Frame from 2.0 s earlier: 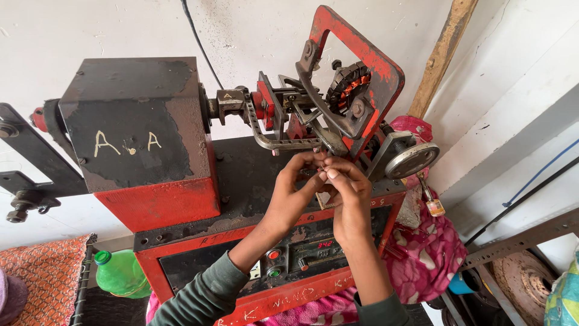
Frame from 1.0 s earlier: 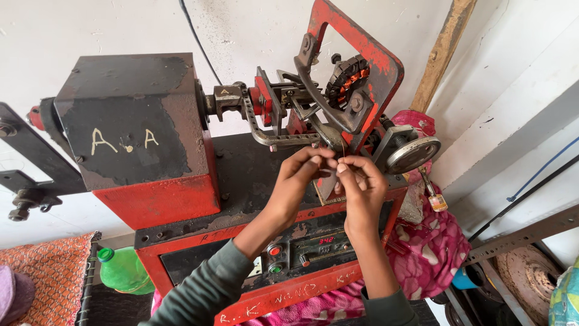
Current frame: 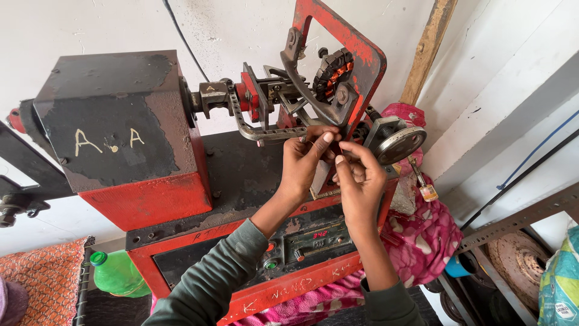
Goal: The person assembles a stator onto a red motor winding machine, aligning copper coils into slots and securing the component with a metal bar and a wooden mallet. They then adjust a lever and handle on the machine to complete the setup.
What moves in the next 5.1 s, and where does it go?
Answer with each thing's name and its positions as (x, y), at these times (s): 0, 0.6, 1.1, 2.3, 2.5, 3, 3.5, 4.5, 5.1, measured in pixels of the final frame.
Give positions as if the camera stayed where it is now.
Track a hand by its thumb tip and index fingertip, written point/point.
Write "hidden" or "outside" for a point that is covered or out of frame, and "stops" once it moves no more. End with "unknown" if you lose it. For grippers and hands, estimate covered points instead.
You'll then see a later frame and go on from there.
metal lever with amber handle: (421, 178) (421, 178) (421, 178) (421, 166) (424, 164) (434, 156) (442, 130) (432, 124) (414, 127)
thin copper wire: (336, 149) (327, 151) (363, 145) hidden hidden hidden hidden (248, 181) (253, 182)
left hand: (329, 137)/(336, 132) (322, 132)/(326, 129) (300, 141)/(301, 141) (274, 108)/(294, 101) (302, 114)/(293, 101) (261, 108)/(287, 98) (267, 110)/(285, 104) (258, 120)/(277, 116) (271, 123)/(276, 121)
right hand: (338, 158)/(340, 147) (332, 168)/(329, 161) (444, 145)/(439, 142) (437, 179)/(444, 183) (441, 175)/(447, 178) (451, 161)/(459, 165) (469, 122)/(470, 125) (456, 109)/(453, 114) (443, 108)/(435, 111)

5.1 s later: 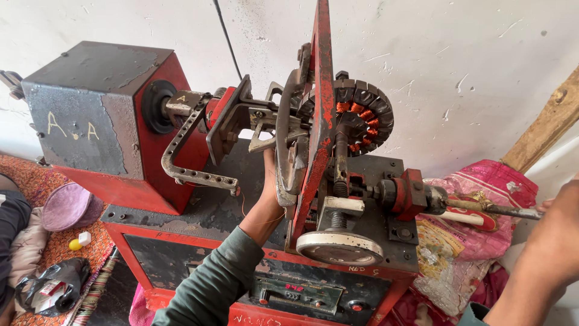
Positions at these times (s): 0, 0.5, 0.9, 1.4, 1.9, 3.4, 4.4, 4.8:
metal lever with amber handle: (502, 210) (501, 201) (499, 205) (494, 190) (479, 156) (422, 102) (422, 102) hidden
perforated L-shaped winding arm: (168, 167) (168, 167) (168, 167) (168, 167) (168, 167) (168, 167) (170, 113) (148, 92)
left hand: (286, 148)/(297, 145) (290, 149)/(302, 150) (296, 155)/(284, 145) (301, 149)/(283, 149) (300, 152)/(292, 141) (301, 147)/(308, 136) (202, 139)/(193, 118) (199, 119)/(173, 95)
right hand: (567, 202)/(550, 201) (564, 179)/(547, 184) (557, 196)/(542, 198) (551, 168)/(545, 159) (523, 102)/(529, 100) (382, 131)/(383, 113) (253, 210)/(261, 184) (273, 164)/(270, 140)

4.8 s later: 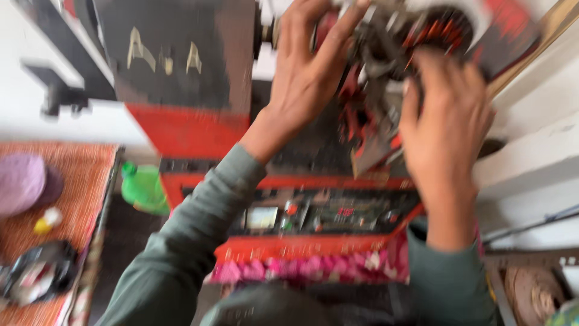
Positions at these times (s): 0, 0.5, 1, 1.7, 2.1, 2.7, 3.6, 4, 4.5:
stator with copper coils: (434, 38) (434, 38) (434, 38) (434, 38) (428, 40) (430, 48) (431, 42) (431, 29) (438, 22)
perforated L-shaped winding arm: (335, 9) (333, 54) (331, 90) (326, 80) (330, 94) (316, 125) (307, 118) (294, 98) (297, 98)
left hand: (341, 44)/(354, 14) (350, 59)/(345, 49) (347, 109)/(322, 115) outside (330, 9)/(306, 8) (328, 20)/(310, 16) outside outside outside
right hand: (412, 85)/(420, 62) (377, 86)/(400, 45) (351, 128)/(363, 101) (353, 147)/(395, 126) (499, 37)/(492, 32) (469, 46)/(464, 43) (429, 81)/(425, 64) (446, 34)/(438, 26) (492, 20)/(487, 7)

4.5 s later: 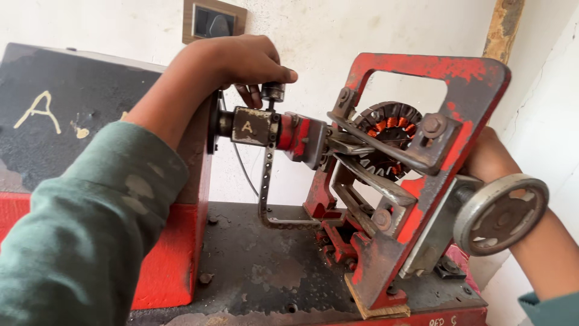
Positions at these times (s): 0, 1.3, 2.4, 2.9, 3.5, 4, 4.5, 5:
perforated L-shaped winding arm: (265, 220) hidden (293, 54) (291, 112) (288, 185) stops
thin copper wire: hidden hidden hidden hidden hidden hidden (397, 240) (404, 260)
right hand: (432, 130)/(421, 125) (404, 150)/(393, 145) (392, 160)/(380, 153) (397, 161)/(384, 153) (426, 147)/(422, 127) (403, 176)/(415, 181) (407, 232)/(415, 232) (402, 263)/(412, 258)

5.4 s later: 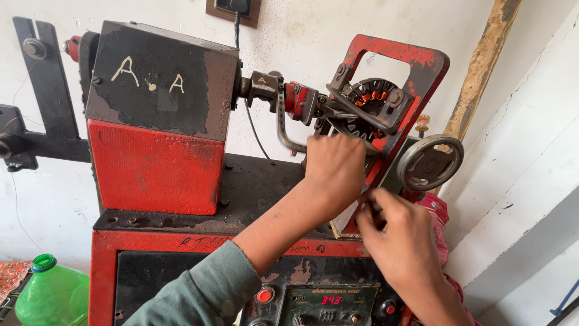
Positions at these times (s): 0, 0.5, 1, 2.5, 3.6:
perforated L-shaped winding arm: (283, 140) (283, 140) (283, 140) (267, 162) (281, 160)
thin copper wire: (364, 197) (357, 200) (361, 170) (334, 195) (305, 180)
left hand: (349, 163)/(345, 161) (350, 170)/(344, 176) (354, 185)/(349, 177) (292, 59)/(282, 49) (63, 85)/(39, 72)
right hand: (363, 210)/(367, 204) (359, 211)/(357, 206) (364, 167)/(355, 175) (348, 198)/(337, 202) (300, 188)/(292, 185)

